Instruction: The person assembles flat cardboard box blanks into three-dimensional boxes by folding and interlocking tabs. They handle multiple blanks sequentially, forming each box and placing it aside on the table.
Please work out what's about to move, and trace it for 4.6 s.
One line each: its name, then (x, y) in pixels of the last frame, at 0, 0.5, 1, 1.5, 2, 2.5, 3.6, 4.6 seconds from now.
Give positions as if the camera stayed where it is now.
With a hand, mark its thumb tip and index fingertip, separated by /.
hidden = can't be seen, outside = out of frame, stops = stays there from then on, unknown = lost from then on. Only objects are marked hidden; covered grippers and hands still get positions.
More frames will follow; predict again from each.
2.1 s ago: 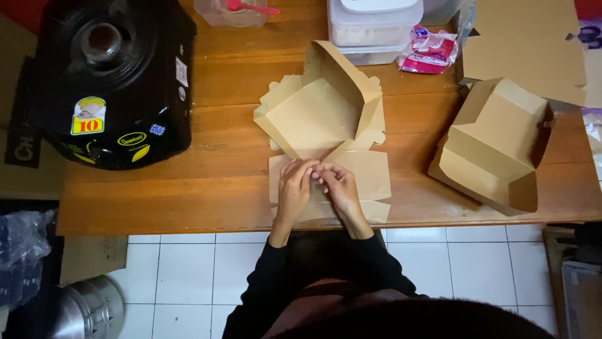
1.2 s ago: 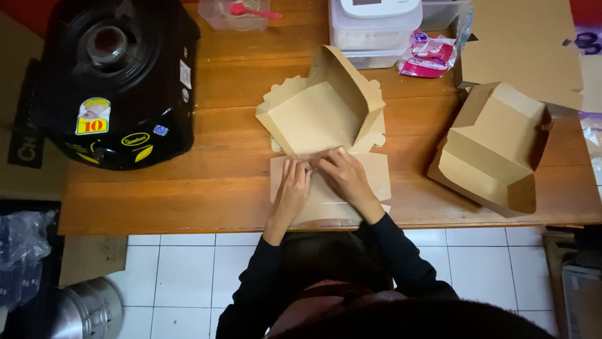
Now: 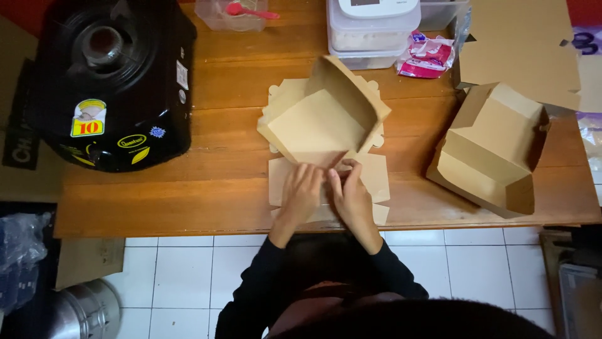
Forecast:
brown cardboard clamshell box: (325, 121) (301, 153) (291, 150) (275, 157) stops
left hand: (325, 177)/(321, 179) (297, 218)/(300, 207) (343, 179)/(337, 172) (333, 157)/(326, 154) (323, 152)/(324, 150) (319, 150)/(320, 149) (322, 155)/(323, 153) (319, 156)/(321, 154)
right hand: (330, 171)/(342, 163) (354, 145)/(348, 134) (328, 214)/(329, 189) (335, 180)/(331, 161) (334, 165)/(333, 161) (333, 156)/(331, 158) (326, 155)/(331, 169) (327, 163)/(328, 162)

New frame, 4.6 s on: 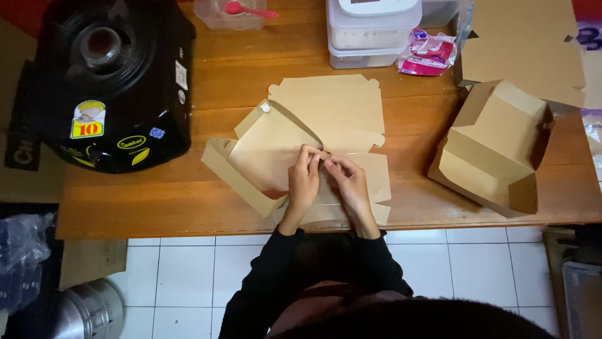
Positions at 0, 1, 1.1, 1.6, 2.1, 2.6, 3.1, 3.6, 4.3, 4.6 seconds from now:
brown cardboard clamshell box: (269, 159) (267, 159) (267, 159) (268, 160) (264, 162) (266, 160) (272, 160) (304, 153) (315, 200) (317, 197)
left hand: (317, 155)/(319, 154) (320, 158)/(323, 155) (318, 159)/(323, 155) (319, 166)/(326, 153) (317, 171)/(318, 166) (317, 180)/(317, 177) (327, 176)/(325, 176) (303, 214)/(311, 202) (264, 153)/(276, 134) (262, 150)/(278, 134)
right hand: (325, 162)/(326, 161) (323, 159)/(322, 158) (323, 159)/(322, 157) (326, 159)/(326, 156) (327, 173)/(326, 164) (333, 169)/(332, 174) (343, 165)/(339, 161) (375, 139)/(362, 129) (354, 158)/(348, 124) (354, 154)/(345, 121)

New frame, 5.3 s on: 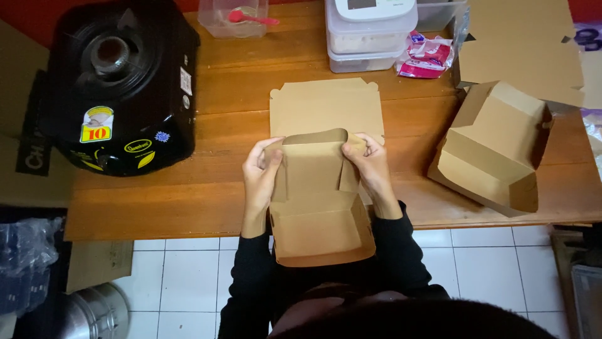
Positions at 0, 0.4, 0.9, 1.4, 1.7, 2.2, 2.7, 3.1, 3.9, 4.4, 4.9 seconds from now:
brown cardboard clamshell box: (318, 196) (316, 204) (316, 206) (317, 195) (316, 194) (323, 175) (329, 164) (334, 163) (533, 156) (589, 136) (576, 149)
left hand: (280, 147)/(279, 134) (284, 148)/(279, 144) (284, 144)/(289, 148) (275, 139)/(284, 134) (262, 142)/(270, 149) (289, 147)/(284, 143) (281, 154)/(289, 151) (280, 149)/(257, 142) (431, 137)/(431, 108) (483, 108)/(492, 85) (476, 124)/(487, 102)
right hand: (342, 145)/(347, 136) (355, 134)/(339, 124) (345, 137)/(339, 142) (360, 131)/(360, 153) (361, 142)/(348, 151) (389, 138)/(377, 130) (377, 151)/(366, 149) (375, 157)/(382, 152) (540, 184)/(580, 142) (588, 166)/outside (564, 181)/(586, 162)

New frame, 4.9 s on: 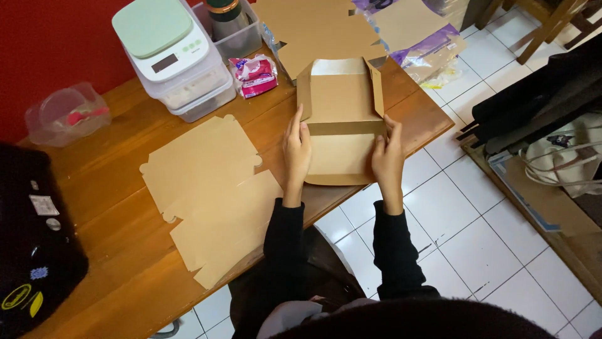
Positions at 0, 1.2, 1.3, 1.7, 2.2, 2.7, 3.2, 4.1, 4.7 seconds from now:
flat brown cardboard box blank: (214, 198) (214, 198) (214, 198) (214, 198) (211, 195) (204, 207) (198, 209) (206, 200) (174, 217)
left hand: (303, 124)/(302, 103) (261, 159)/(239, 134) (228, 178)/(206, 158) (184, 213)/(167, 200) (177, 228)/(161, 222) (232, 272)/(227, 247) (219, 259)/(226, 251) (219, 237)/(212, 237) (199, 279)/(183, 286)
right hand: (382, 137)/(386, 117) (350, 149)/(366, 123) (332, 153)/(341, 126) (251, 188)/(250, 167) (250, 191)/(259, 173) (250, 187)/(253, 172) (230, 258)/(233, 253) (234, 235)/(228, 205) (250, 229)/(235, 213)

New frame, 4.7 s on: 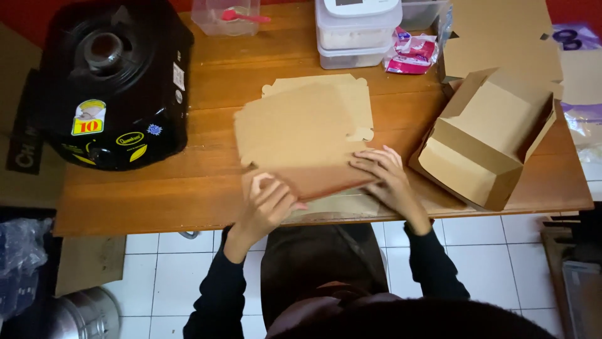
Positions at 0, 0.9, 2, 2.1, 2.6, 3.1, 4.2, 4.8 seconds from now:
flat brown cardboard box blank: (303, 141) (307, 158) (300, 153) (297, 146) (311, 136) (307, 138) (313, 142) (281, 136)
left hand: (307, 203)/(292, 202) (274, 172)/(269, 181) (271, 214)/(280, 201) (277, 205)/(289, 197) (302, 203)/(304, 193) (304, 191)/(298, 187) (271, 174)/(271, 180) (264, 196)/(271, 188)
right hand: (355, 186)/(354, 165) (345, 156)/(365, 157) (346, 131)/(350, 132) (354, 121)/(363, 114) (335, 207)/(330, 193) (327, 182)/(328, 176) (351, 167)/(364, 158) (332, 171)/(354, 153)

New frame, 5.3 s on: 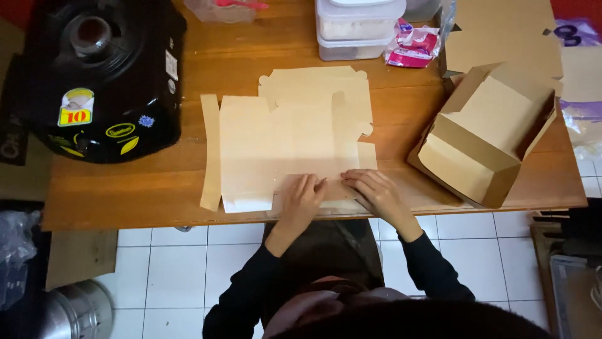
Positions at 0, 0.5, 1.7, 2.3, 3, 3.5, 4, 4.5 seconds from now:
flat brown cardboard box blank: (287, 151) (289, 150) (300, 151) (308, 146) (329, 139) (324, 138) (329, 142) (329, 145)
left hand: (323, 184)/(321, 187) (326, 176)/(324, 164) (309, 212)/(305, 184) (310, 174)/(307, 162) (299, 216)/(297, 186) (292, 187)/(289, 175) (249, 214)/(269, 193) (272, 216)/(271, 196)
right hand: (350, 189)/(343, 185) (345, 175)/(357, 168) (337, 181)/(335, 168) (322, 181)/(323, 173) (310, 209)/(310, 180) (309, 185)/(316, 184) (298, 192)/(296, 173) (300, 191)/(296, 175)

